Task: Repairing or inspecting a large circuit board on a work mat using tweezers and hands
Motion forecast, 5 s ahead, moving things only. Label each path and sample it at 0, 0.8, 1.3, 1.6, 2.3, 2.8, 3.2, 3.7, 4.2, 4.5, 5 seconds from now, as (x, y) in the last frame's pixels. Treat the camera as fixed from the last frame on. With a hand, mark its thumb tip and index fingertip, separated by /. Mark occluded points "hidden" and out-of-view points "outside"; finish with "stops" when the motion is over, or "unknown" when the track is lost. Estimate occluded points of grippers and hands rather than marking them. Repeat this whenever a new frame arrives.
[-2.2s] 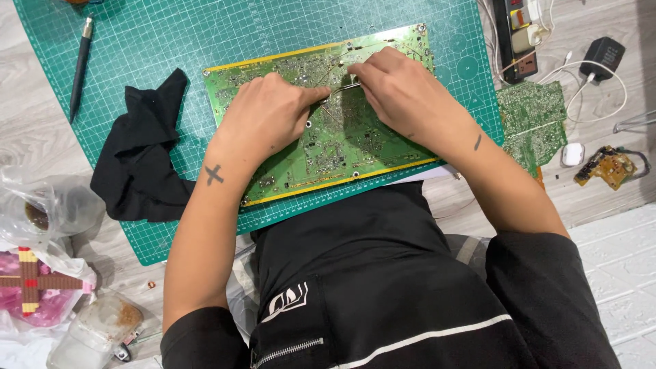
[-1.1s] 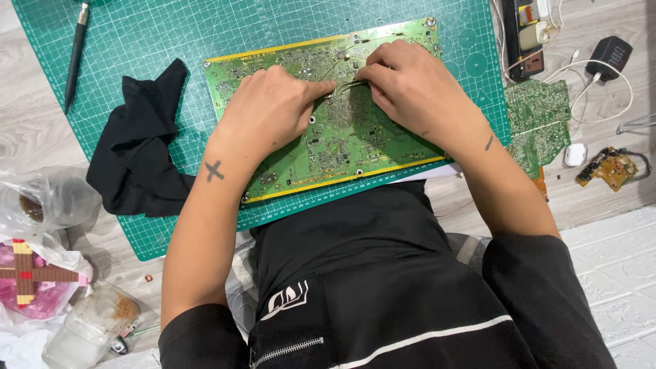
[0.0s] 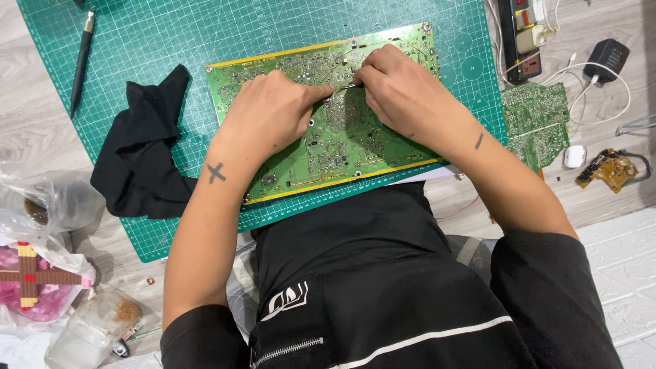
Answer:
metal tweezers: (354, 86) (381, 69) (355, 87) (356, 85) (356, 85) (356, 84) (356, 86) (354, 85) (361, 86) (352, 86) (351, 86)
right hand: (369, 88)/(362, 78) (393, 72)/(380, 64) (373, 87)/(366, 80) (373, 86)/(365, 78) (373, 86)/(365, 78) (372, 86)/(364, 76) (375, 86)/(365, 78) (372, 87)/(365, 77) (380, 85)/(368, 77) (371, 88)/(362, 79) (367, 88)/(360, 78)

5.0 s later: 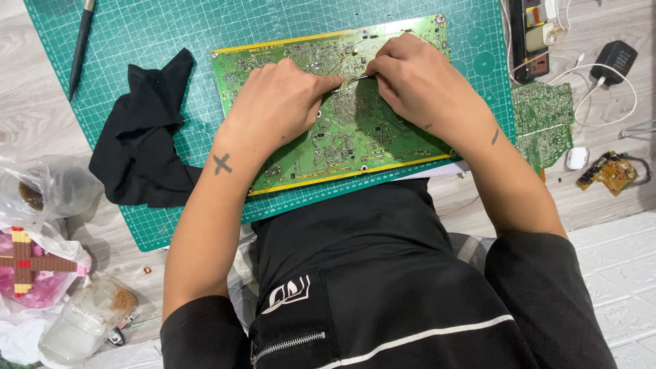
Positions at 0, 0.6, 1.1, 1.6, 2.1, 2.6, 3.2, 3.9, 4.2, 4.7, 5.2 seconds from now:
metal tweezers: (364, 77) (418, 58) (386, 73) (388, 68) (391, 64) (394, 60) (473, 29) stops
thin copper wire: (359, 42) (359, 42) (359, 42) (359, 42) (359, 42) (359, 42) (359, 42) (369, 40) (363, 44) (345, 60) (342, 98)
left hand: (315, 94)/(334, 75) (314, 95)/(334, 74) (314, 95)/(333, 75) (313, 96)/(334, 74) (312, 95)/(333, 74) (310, 98)/(331, 76) (310, 95)/(329, 78) (304, 99)/(308, 96) (306, 98)/(301, 101) (309, 118)/(311, 111) (317, 136)/(322, 123)
right hand: (380, 80)/(374, 69) (412, 64)/(388, 45) (389, 73)/(382, 67) (384, 73)/(381, 68) (381, 74)/(378, 71) (392, 62)/(387, 55) (394, 96)/(385, 68) (368, 126)/(359, 93) (365, 121)/(358, 88) (355, 121)/(349, 91) (348, 124)/(331, 107)

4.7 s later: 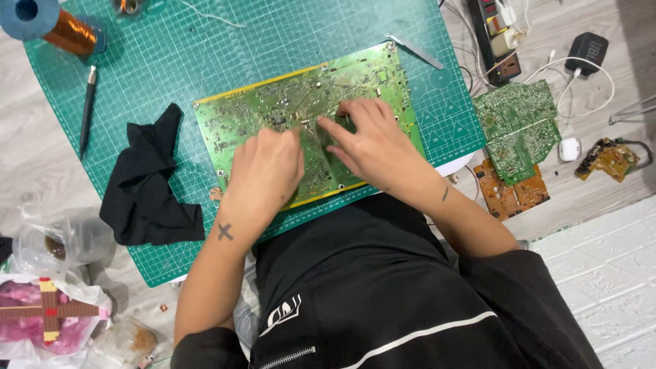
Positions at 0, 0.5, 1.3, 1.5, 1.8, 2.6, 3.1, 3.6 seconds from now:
thin copper wire: (313, 95) (312, 127) (327, 188) (354, 204) (328, 217) (345, 224) (369, 213) (382, 188)
left hand: (288, 147)/(291, 141) (294, 161)/(300, 149) (331, 224)/(331, 195) (362, 237)/(367, 219) (313, 183)/(312, 157) (301, 136)/(304, 144) (299, 135)/(307, 133) (300, 130)/(309, 95)
right hand: (330, 145)/(321, 120) (324, 148)/(306, 135) (312, 166)/(306, 135) (307, 160)/(306, 135) (309, 162)/(307, 136) (314, 159)/(315, 140) (330, 153)/(327, 140) (342, 140)/(339, 129)

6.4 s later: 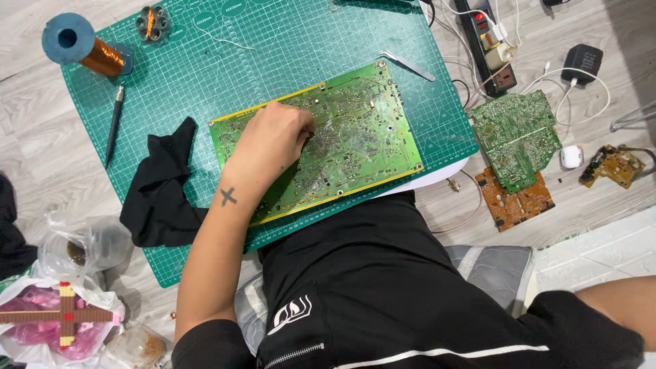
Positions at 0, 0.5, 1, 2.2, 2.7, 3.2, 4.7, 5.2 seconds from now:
thin copper wire: (333, 159) (327, 156) (320, 157) (332, 154) (315, 152) (308, 137) (306, 142) (306, 137)
left hand: (300, 132)/(307, 134) (301, 133)/(307, 136) (304, 135)/(307, 137) (309, 136)/(313, 133) (297, 135)/(298, 137) (296, 128)/(296, 116) (293, 134)/(294, 132) (291, 135)/(293, 125)

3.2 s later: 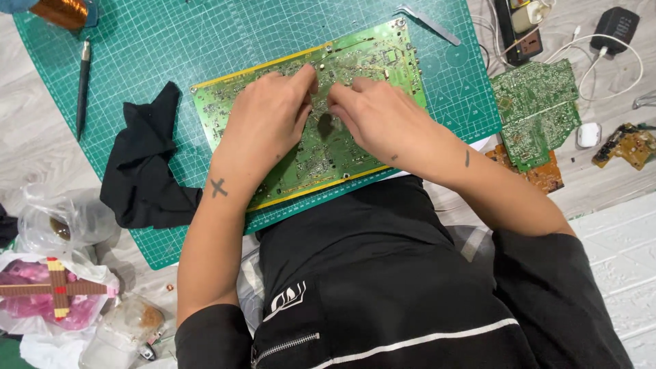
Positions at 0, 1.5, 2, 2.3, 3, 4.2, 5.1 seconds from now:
thin copper wire: (318, 115) (315, 120) (315, 114) (316, 116) (331, 116) (317, 122) (318, 125)
left hand: (304, 104)/(305, 90) (300, 110)/(302, 108) (298, 111)/(301, 100) (299, 112)/(310, 102) (301, 90)/(298, 88) (291, 107)/(292, 102) (292, 114)/(291, 110)
right hand: (341, 110)/(342, 104) (332, 75)/(331, 74) (326, 65)/(322, 48) (320, 58)/(321, 46) (322, 53)/(326, 36) (331, 50)/(333, 34) (331, 51)/(325, 41)

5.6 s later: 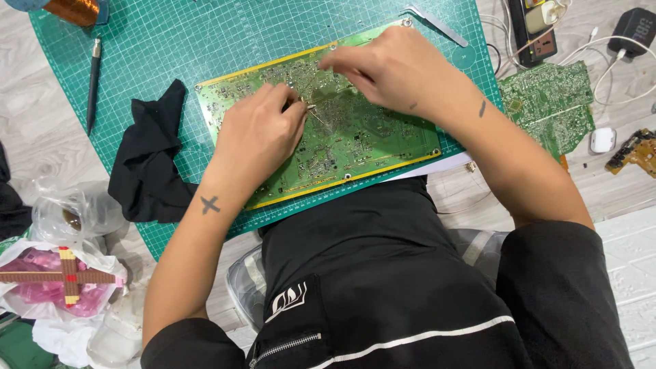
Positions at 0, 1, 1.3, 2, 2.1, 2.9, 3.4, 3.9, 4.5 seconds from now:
thin copper wire: (320, 117) (342, 104) (348, 105) (356, 109) (355, 108) (361, 98) (365, 93) (364, 84) (364, 83)
left hand: (300, 105)/(291, 113) (319, 117)/(314, 124) (325, 124)/(320, 124) (327, 119)/(332, 109) (323, 121)/(330, 106) (318, 122)/(324, 104) (317, 122)/(325, 105) (309, 110)/(317, 104) (306, 108)/(321, 87)
right hand: (346, 67)/(330, 62) (379, 95)/(358, 98) (386, 97)/(362, 100) (403, 110)/(378, 112) (404, 110)/(378, 112) (418, 105)/(391, 105) (420, 97)/(396, 100) (418, 88)/(397, 91) (415, 90)/(397, 90)

